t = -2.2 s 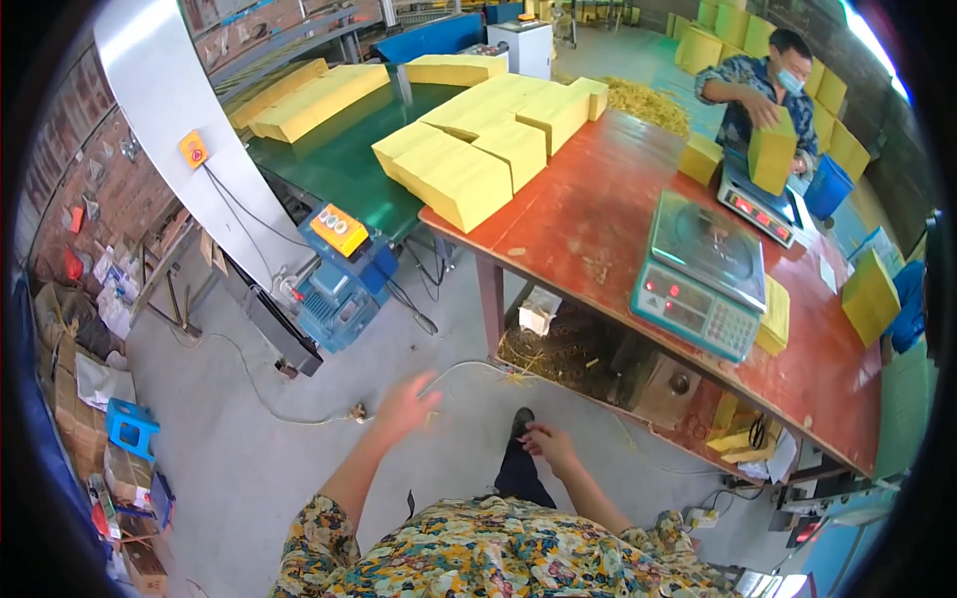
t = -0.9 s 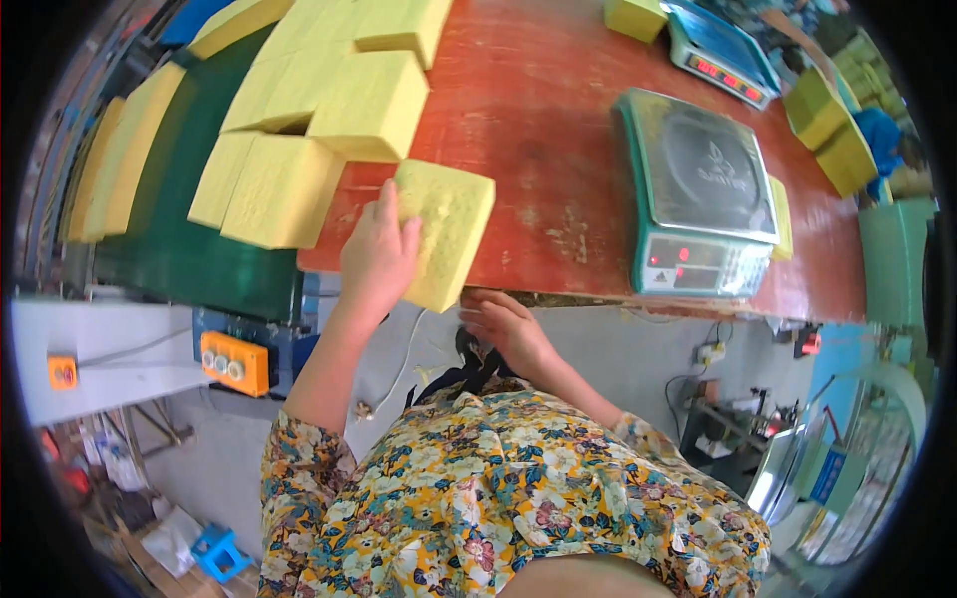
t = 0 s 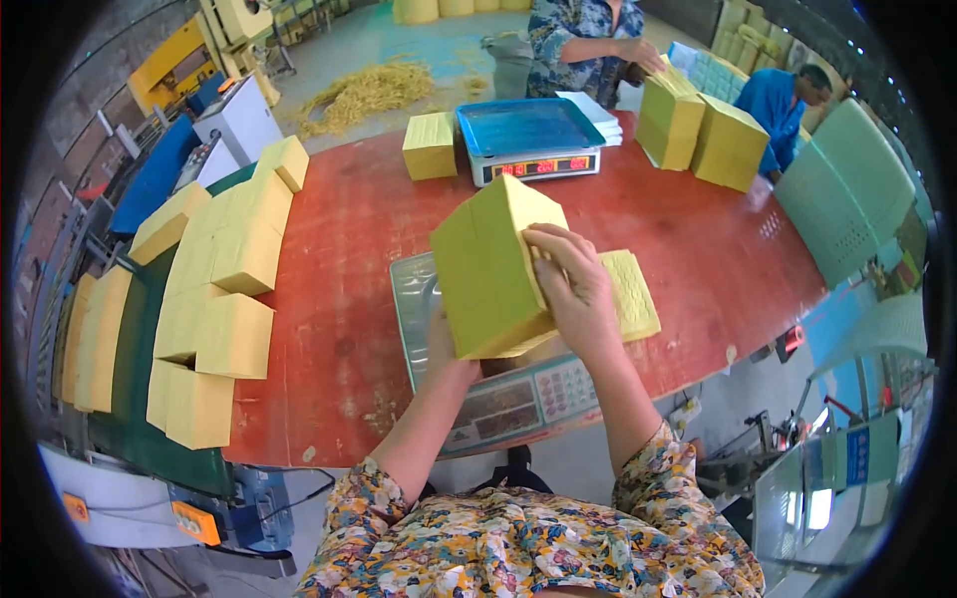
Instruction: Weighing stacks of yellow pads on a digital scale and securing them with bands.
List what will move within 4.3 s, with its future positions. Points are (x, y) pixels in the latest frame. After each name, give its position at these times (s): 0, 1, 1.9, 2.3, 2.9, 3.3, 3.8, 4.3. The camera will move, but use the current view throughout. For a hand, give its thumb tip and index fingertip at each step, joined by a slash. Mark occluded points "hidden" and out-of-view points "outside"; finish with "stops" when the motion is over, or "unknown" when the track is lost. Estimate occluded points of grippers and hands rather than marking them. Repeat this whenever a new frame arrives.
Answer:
stack of yellow paper pads: (496, 269) (498, 293) stops
stack of yellow paper pads: (235, 335) (268, 319) (379, 404) (371, 438) (356, 453) (356, 336) (469, 209) (469, 203)
left hand: (465, 288)/(476, 278) (242, 325)/(224, 327) (303, 397)/(289, 377) (341, 479)/(359, 461) (336, 481)/(348, 460) (291, 397)/(304, 355) (418, 169)/(430, 178) (420, 180)/(426, 193)
right hand: (545, 260)/(534, 237) (334, 367)/(323, 335) (396, 404)/(400, 356) (393, 448)/(400, 391) (426, 465)/(434, 442) (452, 363)/(447, 317) (536, 212)/(514, 201) (532, 224)/(513, 211)

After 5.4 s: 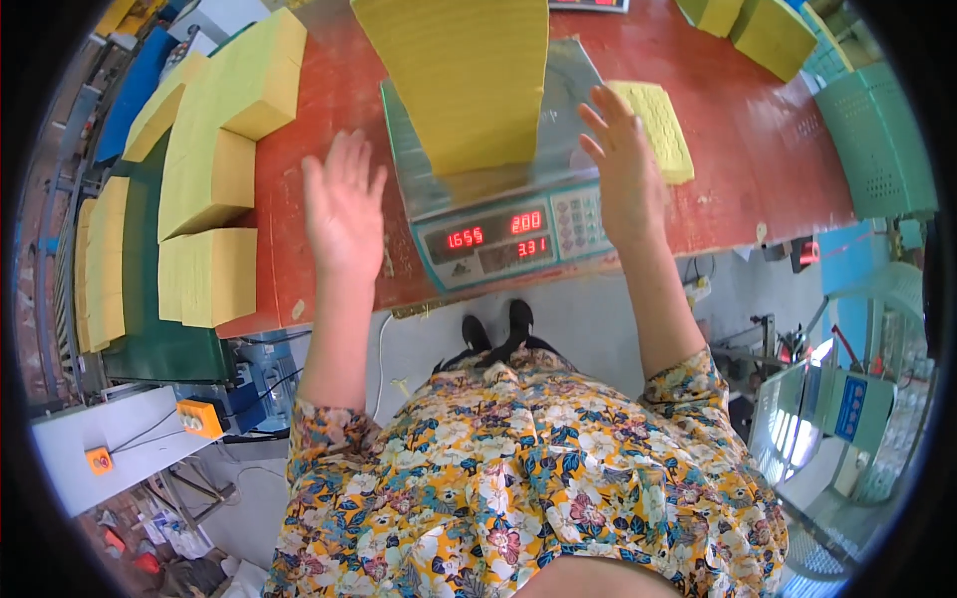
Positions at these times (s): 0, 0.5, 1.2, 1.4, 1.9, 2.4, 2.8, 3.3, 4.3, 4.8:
stack of yellow paper pads: (478, 127) (478, 127) (478, 127) (480, 125) (608, 187) (634, 130) (779, 88) (800, 97) (807, 60) (832, 86)
stack of yellow paper pads: (456, 37) (456, 37) (456, 37) (413, 17) (513, 52) (550, 30) (745, 30) (799, 49) (825, 38) (852, 65)
left hand: (311, 162)/(357, 135) (311, 203)/(365, 173) (283, 101)/(334, 81) (373, 67)/(396, 60) (431, 96)/(444, 87) outside/(455, 8) (720, 7)/(715, 21) (790, 35)/(771, 4) (797, 38)/(821, 24) (825, 135)/(828, 111)
right hand: (636, 116)/(604, 92) (647, 186)/(618, 158) (598, 110)/(569, 91) (538, 54)/(518, 42) (605, 129)/(586, 102) (591, 159)/(562, 163) (757, 108)/(739, 99) (796, 108)/(785, 104) (788, 81)/(812, 84) (807, 140)/(808, 131)

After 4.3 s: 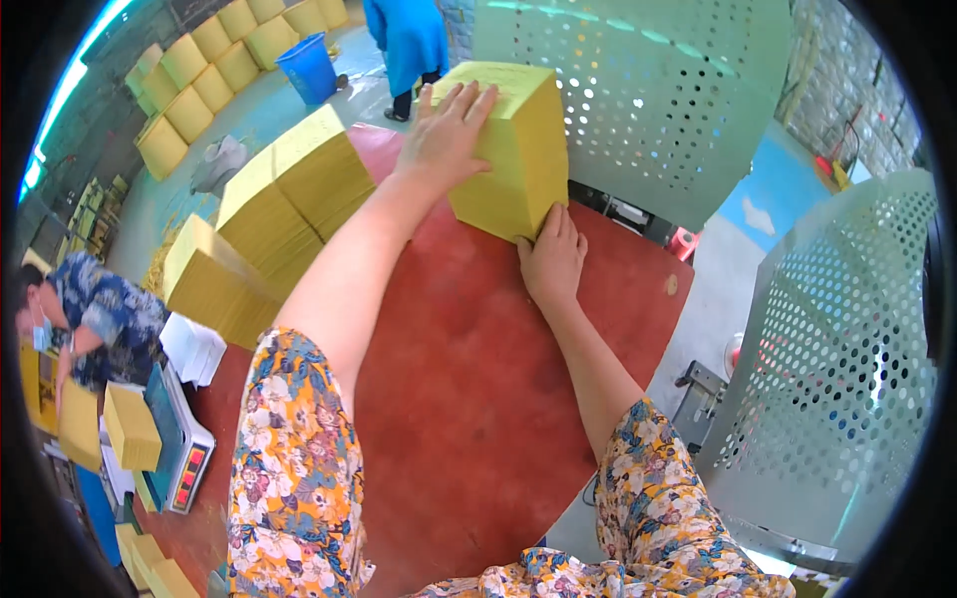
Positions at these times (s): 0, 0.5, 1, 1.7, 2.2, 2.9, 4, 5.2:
stack of yellow paper pads: (513, 197) (491, 339) stops
stack of yellow paper pads: (504, 120) (403, 373) stops
left hand: (484, 165)/(493, 87) (456, 566)/(426, 551) outside outside outside outside outside outside
right hand: (526, 240)/(562, 202) (594, 322)/(592, 298) outside outside outside outside outside outside

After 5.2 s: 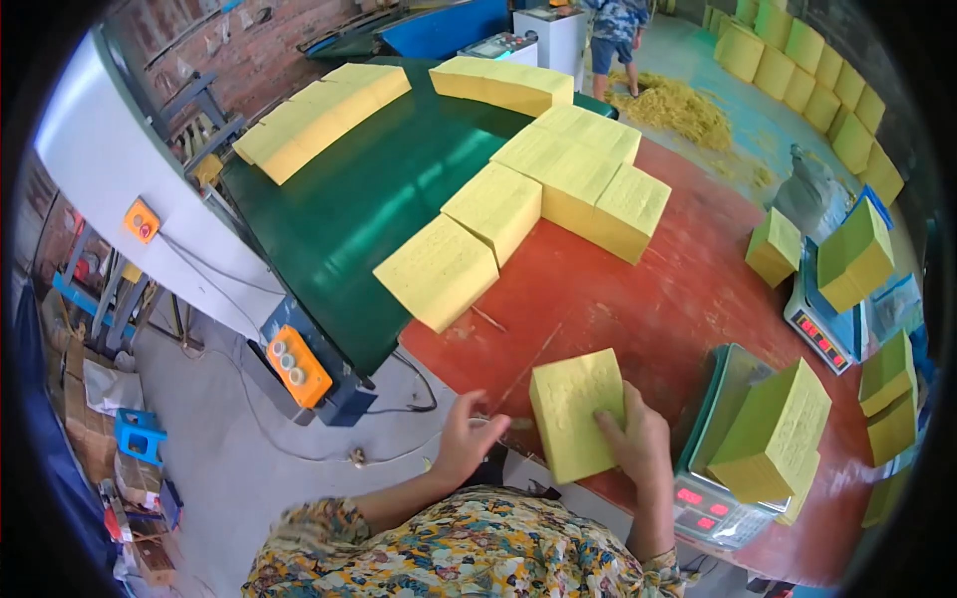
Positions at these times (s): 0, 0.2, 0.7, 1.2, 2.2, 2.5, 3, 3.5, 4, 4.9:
stack of yellow paper pads: (772, 434) (772, 434) (772, 434) (772, 434) (772, 434) (772, 434) (771, 411) (776, 397) stops
stack of yellow paper pads: (579, 414) (555, 412) (537, 424) (535, 411) (779, 316) (776, 319) (797, 308) (774, 312) stops
left hand: (524, 433)/(515, 402) (500, 426)/(517, 419) (514, 450)/(495, 413) (462, 429)/(501, 420) (793, 280)/(769, 289) (750, 259)/(742, 289) (768, 303)/(781, 313) (653, 405)/(665, 385) (600, 428)/(610, 429) (720, 301)/(721, 289)
right hand: (605, 414)/(625, 384) (576, 423)/(598, 397) (577, 438)/(590, 411) (597, 468)/(589, 444) (798, 369)/(779, 362) (795, 388)/(787, 369) (814, 348)/(798, 324) (790, 474)/(787, 442) (729, 527)/(732, 503) (781, 446)/(776, 425)

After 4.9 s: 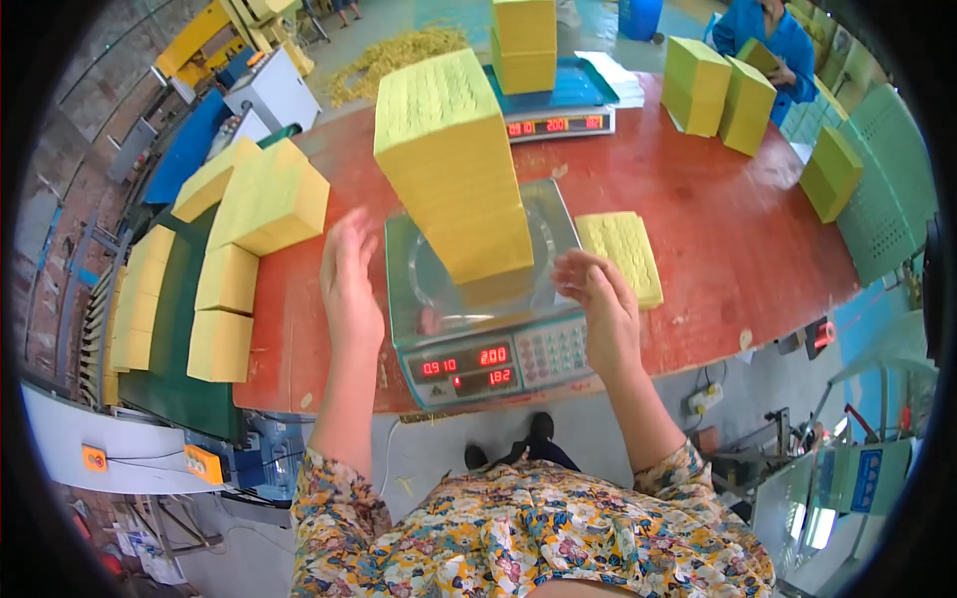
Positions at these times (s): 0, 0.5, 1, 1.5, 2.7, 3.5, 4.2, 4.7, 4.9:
stack of yellow paper pads: (481, 239) (491, 272) (531, 328) (570, 268) (797, 191) (826, 208) stops
stack of yellow paper pads: (444, 132) (457, 165) (534, 215) (516, 181) (809, 140) (846, 175) stops
stack of yellow paper pads: (298, 199) (298, 199) (298, 199) (298, 199) (298, 199) (298, 199) (298, 199) (340, 217) (327, 266)
left hand: (345, 231)/(363, 213) (443, 207)/(461, 198) (432, 147)/(470, 151) (422, 142)/(457, 148) (798, 123)/(778, 132) (578, 340)/(586, 332) (288, 349)/(301, 339) (292, 279)/(294, 274) (317, 265)/(289, 243)
right hand: (592, 270)/(571, 255) (541, 216)/(524, 202) (601, 334)/(594, 317) (581, 291)/(562, 280) (777, 265)/(780, 257) (755, 289)/(748, 276) (333, 243)/(325, 221) (332, 182)/(345, 178) (340, 244)/(351, 236)

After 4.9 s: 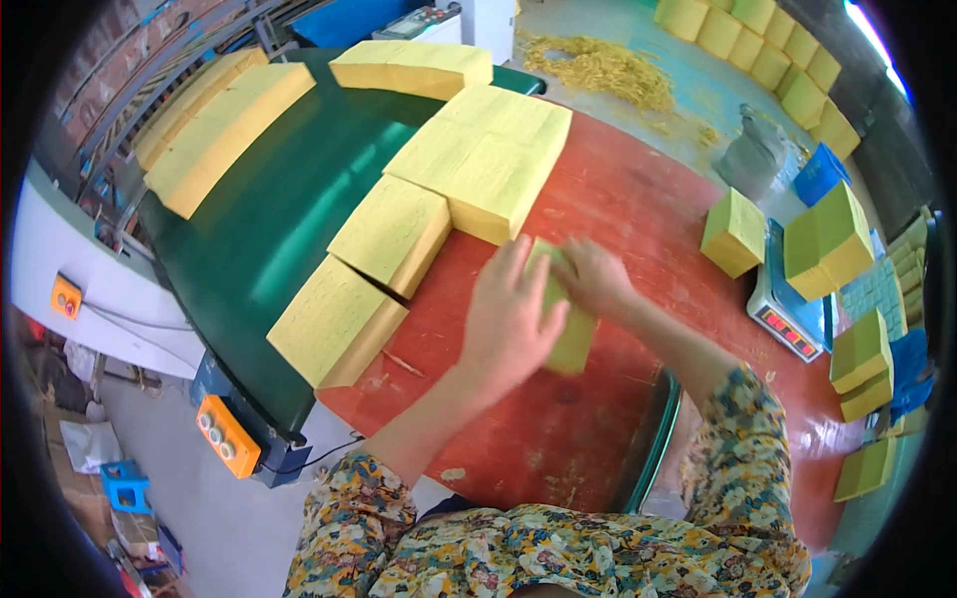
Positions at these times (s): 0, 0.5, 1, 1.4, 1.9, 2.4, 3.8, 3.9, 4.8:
stack of yellow paper pads: (564, 309) (516, 435) (499, 439) (497, 440) (512, 480) (671, 509) (769, 488) stops
stack of yellow paper pads: (495, 194) (497, 210) (556, 254) (600, 358) (620, 363) (620, 363) (564, 473) (568, 476) (503, 475)
left hand: (559, 304)/(540, 251) (574, 410)/(548, 356) (553, 417)/(533, 364) (549, 404)/(538, 341) (520, 460)/(533, 412) (625, 474)/(639, 436) (518, 463)/(587, 434) (518, 474)/(567, 440) (440, 458)/(461, 437)
right hand: (555, 266)/(563, 259) (475, 168)/(489, 150) (535, 213)/(547, 186) (580, 312)/(596, 272) (536, 478)/(517, 459) (661, 528)/(693, 504) (614, 452)/(638, 412) (596, 434)/(616, 393) (563, 487)/(591, 450)

